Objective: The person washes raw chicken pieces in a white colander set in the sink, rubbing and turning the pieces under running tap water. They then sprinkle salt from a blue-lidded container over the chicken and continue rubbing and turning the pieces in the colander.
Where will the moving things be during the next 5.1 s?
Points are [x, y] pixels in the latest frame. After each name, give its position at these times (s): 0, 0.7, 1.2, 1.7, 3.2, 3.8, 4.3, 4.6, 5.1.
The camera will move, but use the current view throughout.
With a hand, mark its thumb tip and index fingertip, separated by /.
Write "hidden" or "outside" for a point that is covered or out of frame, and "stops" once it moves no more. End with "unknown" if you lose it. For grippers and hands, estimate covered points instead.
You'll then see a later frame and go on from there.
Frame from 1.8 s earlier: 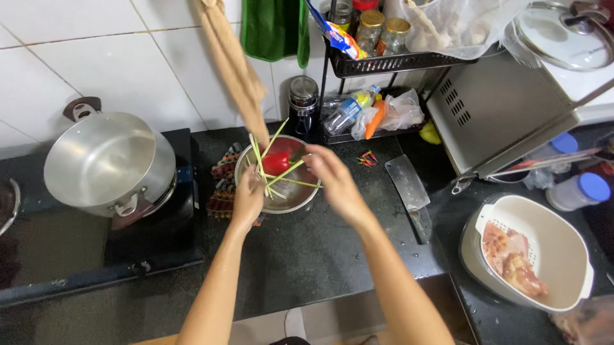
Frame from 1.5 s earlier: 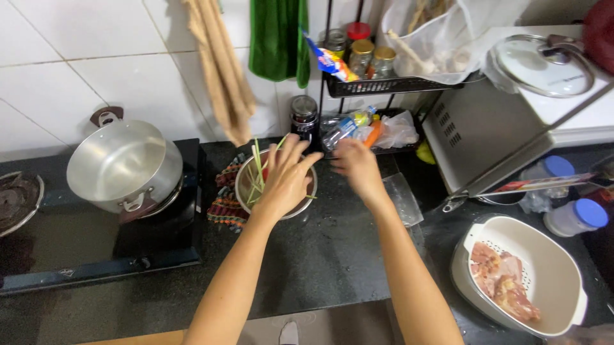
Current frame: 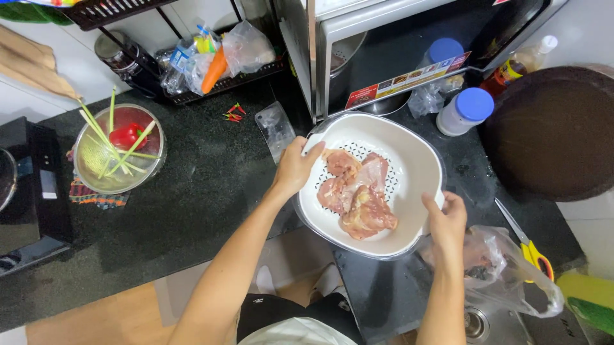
white plastic colander with basin: [370, 186] [377, 216] outside outside [497, 331] [496, 337] outside stops
large raw chicken piece with yellow skin: [367, 214] [367, 243] outside outside [453, 331] [452, 333] [469, 341] [476, 340] [487, 335]
pale pink raw chicken piece: [351, 184] [364, 208] [454, 329] outside [490, 343] stops
small raw chicken piece: [341, 163] [351, 179] [445, 281] outside [460, 302] stops
left hand: [321, 145]/[313, 151] [326, 147]/[322, 157] [434, 246]/[424, 257] outside [440, 281]/[442, 263] [443, 291]/[449, 273] [491, 341]/[484, 324] [492, 334]/[475, 335] [485, 340]/[483, 336]
right hand: [425, 196]/[434, 192] [448, 240]/[436, 239] outside outside [464, 332]/[484, 327] [458, 332]/[459, 324] [478, 339]/[467, 331] [498, 338]/[487, 333] [506, 343]/[487, 326]

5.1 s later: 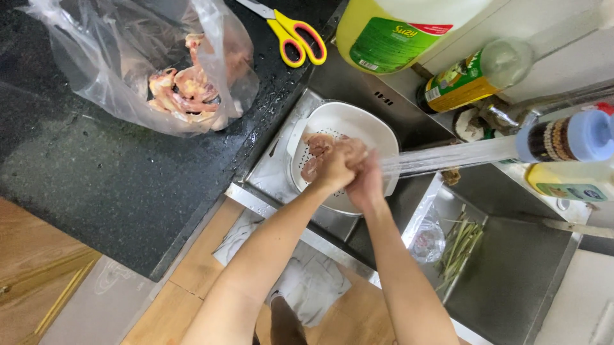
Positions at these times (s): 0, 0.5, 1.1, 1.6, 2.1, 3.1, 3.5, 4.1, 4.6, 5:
large raw chicken piece with yellow skin: [351, 156] [347, 170] [351, 167] [351, 165] [352, 167] [347, 169] [338, 166] [340, 164] [341, 169] [338, 168]
left hand: [355, 163]/[353, 160] [352, 156]/[339, 151] [356, 165]/[347, 146] [344, 157]/[340, 148] [349, 151]/[344, 163] [354, 155]/[345, 152] [336, 148]/[340, 151] [341, 145]/[345, 162] [342, 149]/[344, 160] [338, 151]/[338, 163]
right hand: [368, 150]/[348, 148] [359, 151]/[344, 151] [366, 158]/[356, 154] [362, 169]/[361, 168] [370, 157]/[352, 157] [358, 162]/[357, 165] [340, 169]/[339, 157] [345, 162]/[351, 153] [343, 168]/[350, 162] [342, 167]/[348, 166]

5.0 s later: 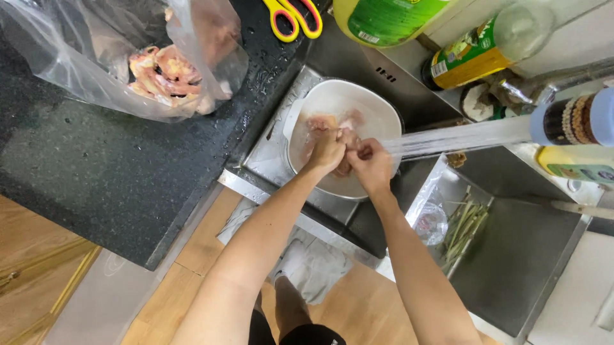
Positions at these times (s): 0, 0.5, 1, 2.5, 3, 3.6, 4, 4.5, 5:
large raw chicken piece with yellow skin: [347, 153] [352, 151] [354, 158] [361, 155] [347, 168] [350, 162] [347, 155] [354, 150] [357, 155]
left hand: [349, 135]/[348, 147] [356, 145]/[351, 146] [352, 141]/[350, 138] [349, 160]/[354, 151] [358, 141]/[357, 136] [352, 152]/[339, 134] [354, 149]/[335, 121] [349, 137]/[342, 116] [351, 157]/[345, 152]
right hand: [352, 152]/[358, 151] [359, 153]/[363, 148] [364, 152]/[364, 152] [363, 150]/[362, 148] [364, 146]/[338, 150] [368, 153]/[359, 149] [365, 149]/[347, 148] [356, 147]/[349, 143] [369, 152]/[362, 149]

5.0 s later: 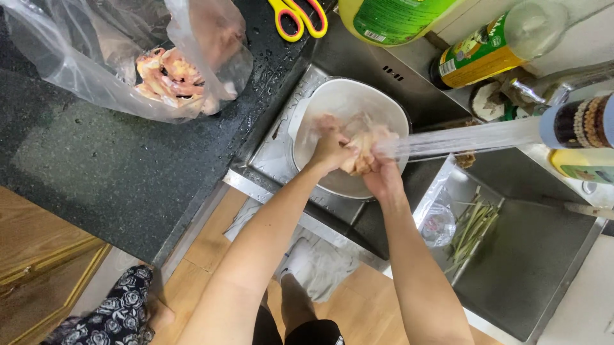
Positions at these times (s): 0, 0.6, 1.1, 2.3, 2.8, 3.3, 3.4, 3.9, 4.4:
large raw chicken piece with yellow skin: [365, 149] [358, 161] [360, 148] [361, 145] [366, 157] [337, 153] [341, 150] [350, 154] [350, 154]
metal tap handle: [526, 91] [526, 91] [526, 91] [526, 91] [526, 91] [504, 110] [519, 109] outside hidden
left hand: [359, 152]/[353, 146] [367, 135]/[351, 145] [362, 149]/[359, 134] [364, 150]/[357, 128] [377, 155]/[368, 147] [371, 158]/[382, 150] [374, 161]/[381, 156] [366, 159]/[370, 153] [335, 140]/[346, 132]
right hand: [377, 147]/[370, 143] [379, 147]/[362, 143] [373, 136]/[371, 140] [386, 137]/[371, 134] [374, 152]/[366, 148] [449, 127]/[486, 91] [472, 121]/[495, 90] [516, 132]/[564, 77] [396, 141]/[379, 130]

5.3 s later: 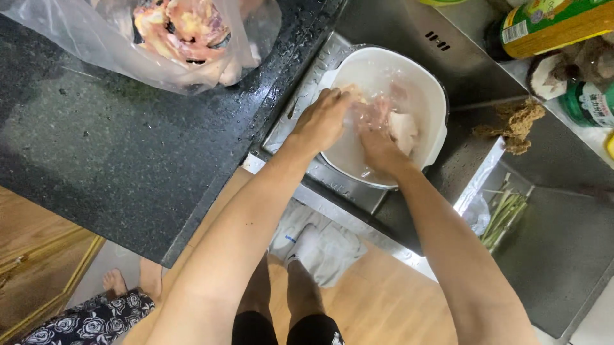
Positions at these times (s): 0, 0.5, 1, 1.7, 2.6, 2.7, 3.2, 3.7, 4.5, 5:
pale pink raw chicken piece: [374, 113] [370, 143] [360, 151] [364, 150] [359, 151] [364, 147] [376, 121] [378, 130] [370, 143] [367, 132]
left hand: [336, 117]/[349, 94] [337, 120]/[347, 93] [363, 150]/[361, 126] [369, 145]/[369, 142] [359, 150]/[364, 131] [367, 143]/[363, 124] [369, 118]/[376, 103] [375, 123]/[372, 117] [382, 117]/[367, 128] [361, 107]/[361, 105]
right hand: [368, 145]/[364, 133] [367, 132]/[369, 123] [368, 129]/[368, 124] [386, 119]/[379, 124] [385, 128]/[379, 125] [389, 127]/[380, 130] [382, 120]/[374, 116] [389, 124]/[376, 118] [386, 124]/[372, 123] [366, 141]/[356, 132]

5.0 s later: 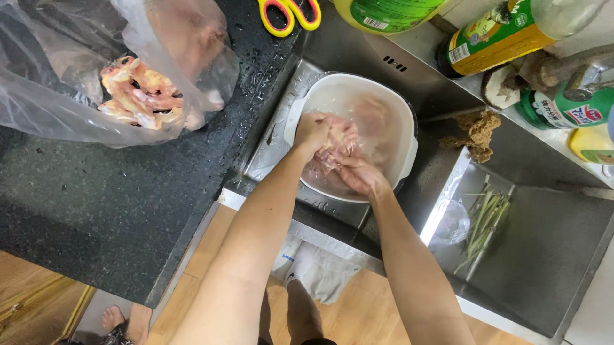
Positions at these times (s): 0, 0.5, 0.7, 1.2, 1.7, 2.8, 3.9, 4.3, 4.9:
pale pink raw chicken piece: [338, 144] [333, 153] [333, 153] [328, 152] [327, 155] [339, 153] [328, 171] stops
small raw chicken piece: [370, 114] [370, 114] [370, 114] [370, 114] [370, 114] [370, 114] [351, 128] [342, 137] [339, 136]
left hand: [331, 121]/[331, 120] [332, 122]/[331, 127] [335, 125]/[335, 127] [336, 125]/[337, 127] [331, 118]/[331, 120] [339, 132]/[343, 125] [336, 100]/[337, 120] [333, 129]/[336, 115] [332, 122]/[329, 115]
right hand: [338, 152]/[328, 144] [338, 143]/[335, 134] [336, 143]/[333, 135] [339, 142]/[332, 139] [339, 137]/[338, 127] [345, 135]/[339, 134] [363, 117]/[352, 127] [344, 131]/[338, 133] [348, 133]/[342, 137]

